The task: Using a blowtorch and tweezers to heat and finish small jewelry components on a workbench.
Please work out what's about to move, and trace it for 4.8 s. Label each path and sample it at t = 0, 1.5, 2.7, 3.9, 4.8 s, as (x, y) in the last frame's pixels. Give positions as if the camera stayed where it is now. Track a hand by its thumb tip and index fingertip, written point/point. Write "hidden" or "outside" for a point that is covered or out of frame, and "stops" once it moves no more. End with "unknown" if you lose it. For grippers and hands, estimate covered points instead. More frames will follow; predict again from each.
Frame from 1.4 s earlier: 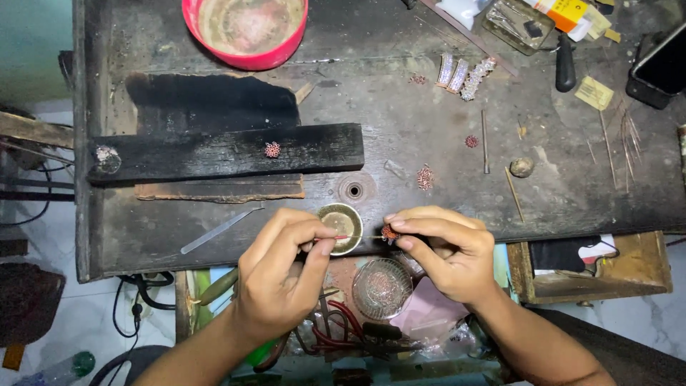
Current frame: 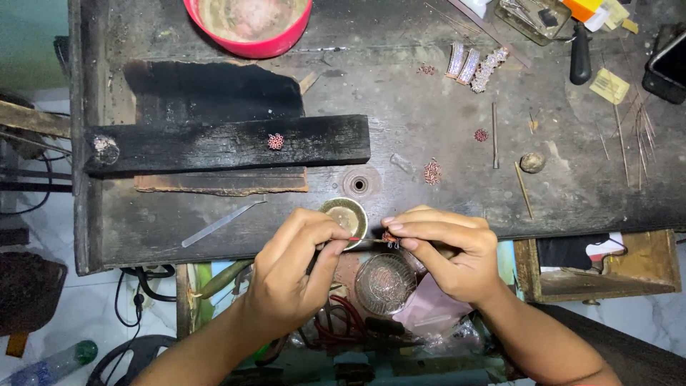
copper flower-shaped jewelry piece: (390, 238) (392, 219) (389, 231) (386, 230) (382, 222)
thin red-handled applicator: (356, 239) (322, 217) (353, 235) (344, 234) (333, 218)
left hand: (338, 243)/(346, 234) (310, 214)/(314, 217) (337, 244)/(340, 234) (327, 239)/(335, 232) (317, 218)/(319, 219)
right hand: (402, 239)/(393, 232) (396, 223)/(400, 215) (390, 242)/(398, 230) (389, 241)/(397, 230) (386, 227)/(390, 222)

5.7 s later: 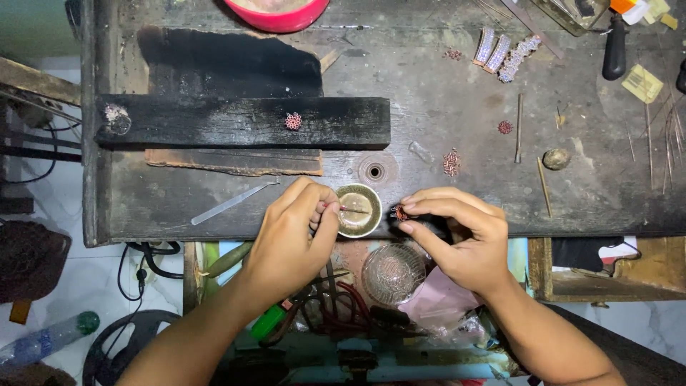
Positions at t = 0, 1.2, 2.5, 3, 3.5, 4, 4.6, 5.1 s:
thin red-handled applicator: (346, 209) (361, 222) (364, 224) (365, 225) (340, 207) (340, 206) (365, 220) (365, 222)
left hand: (334, 206)/(334, 209) (351, 225)/(354, 218) (351, 227)/(359, 219) (350, 228)/(359, 222) (326, 205)/(326, 205) (326, 205)/(326, 205) (352, 226)/(355, 217) (352, 227)/(357, 219)

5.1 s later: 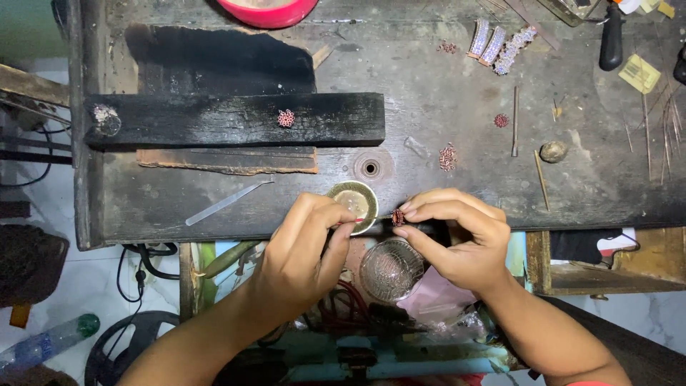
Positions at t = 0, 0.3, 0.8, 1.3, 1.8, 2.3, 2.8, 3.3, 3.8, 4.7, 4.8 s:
thin red-handled applicator: (360, 220) (361, 220) (362, 221) (340, 203) (340, 203) (355, 217) (358, 218) (351, 219) (356, 221) (337, 202) (340, 203)
left hand: (347, 226)/(353, 217) (350, 227)/(353, 216) (348, 227)/(354, 218) (322, 200)/(324, 202) (324, 201)/(325, 206) (344, 218)/(351, 215) (350, 221)/(355, 217) (343, 220)/(346, 218) (348, 220)/(352, 218) (323, 200)/(323, 202) (324, 202)/(326, 204)
right hand: (394, 229)/(410, 217) (395, 229)/(409, 217) (396, 229)/(410, 217) (397, 215)/(400, 211) (397, 215)/(397, 210) (396, 218)/(398, 213) (394, 220)/(396, 215) (394, 222)/(397, 217) (396, 225)/(401, 222) stops

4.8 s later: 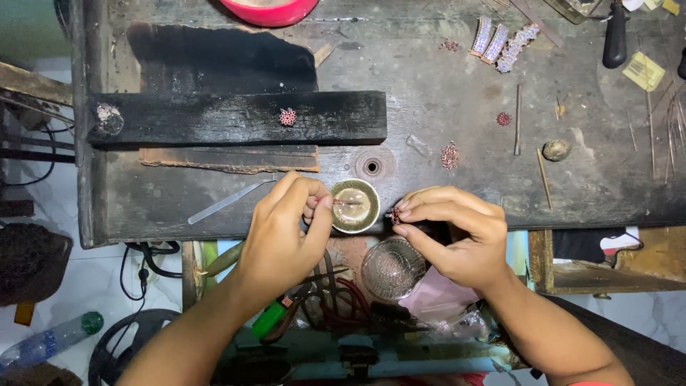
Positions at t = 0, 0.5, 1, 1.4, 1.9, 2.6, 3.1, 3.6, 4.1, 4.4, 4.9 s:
copper flower-shaped jewelry piece: (394, 214) (396, 217) (394, 217) (402, 212) (420, 198) (417, 218) (408, 189) (391, 182) (371, 138) (351, 114) (334, 114)
thin red-handled applicator: (341, 202) (359, 218) (359, 219) (339, 204) (332, 206) stops
left hand: (325, 201)/(327, 203) (350, 220)/(355, 216) (352, 220)/(357, 214) (328, 201)/(330, 201) (324, 190)/(318, 185) (312, 177)/(314, 180) (295, 172)/(297, 174) (292, 167)/(295, 169) (282, 159)/(284, 161) (267, 148)/(272, 150) (265, 144)/(268, 147)
right hand: (397, 222)/(404, 219) (397, 223)/(403, 222) (395, 224)/(403, 223) (406, 218)/(409, 206) (422, 207)/(435, 196) (422, 226)/(476, 219) (406, 195)/(473, 191) (385, 183)/(453, 172) (365, 147)/(377, 125) (345, 129)/(355, 96) (333, 126)/(331, 99)

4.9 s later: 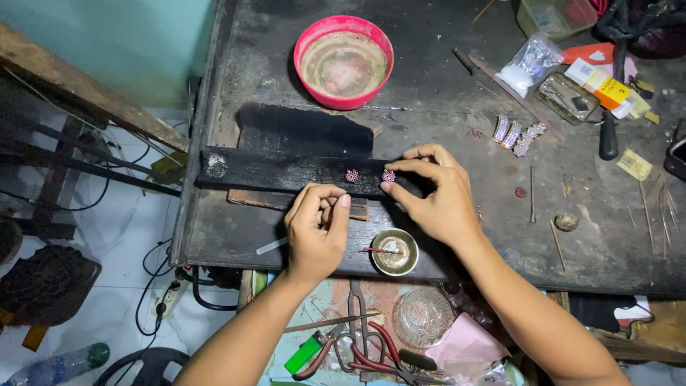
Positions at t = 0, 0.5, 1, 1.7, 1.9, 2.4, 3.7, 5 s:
green lighter: (305, 352) (305, 352) (305, 352) (305, 352) (305, 352) (305, 352) (305, 352) (398, 280)
long metal blowtorch: hidden hidden hidden hidden hidden hidden (287, 352) (412, 312)
blue-lined tool drawer: (390, 338) (390, 338) (390, 338) (390, 338) (395, 326) (394, 324) (398, 318) (398, 318)
left hand: (341, 194)/(342, 196) (342, 195)/(342, 196) (345, 207)/(344, 202) (381, 380)/(383, 359) (372, 373)/(367, 349) (101, 176)/(99, 163) (307, 377)/(320, 353) (384, 232)/(406, 262)
right hand: (387, 185)/(389, 165) (386, 188)/(391, 161) (433, 245)/(439, 228) (446, 326)/(444, 317) (424, 330)/(420, 327) (395, 348)/(396, 353) outside/(306, 374) (403, 380)/(429, 326)

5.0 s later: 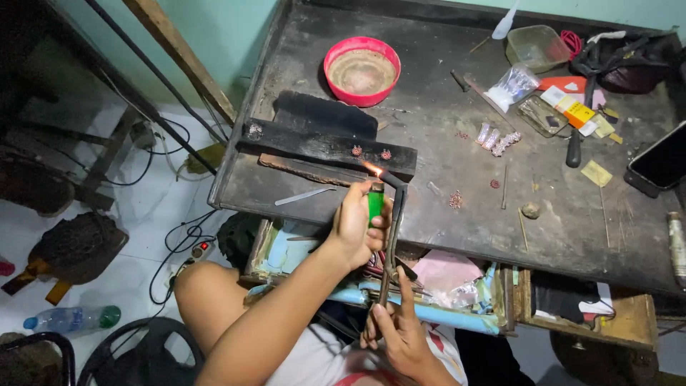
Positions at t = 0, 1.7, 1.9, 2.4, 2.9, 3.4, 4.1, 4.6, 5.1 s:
green lighter: (375, 204) (295, 252) stops
long metal blowtorch: (390, 257) (347, 234) (335, 236) (321, 225) (333, 225) (331, 217) stops
right hand: (377, 311)/(402, 269) (334, 283)/(349, 232) (326, 288)/(337, 235) (366, 304)/(360, 256) (386, 259)/(381, 247) (307, 350)/(298, 332) (306, 357)/(299, 336) (313, 364)/(306, 341) (402, 217)/(402, 208)

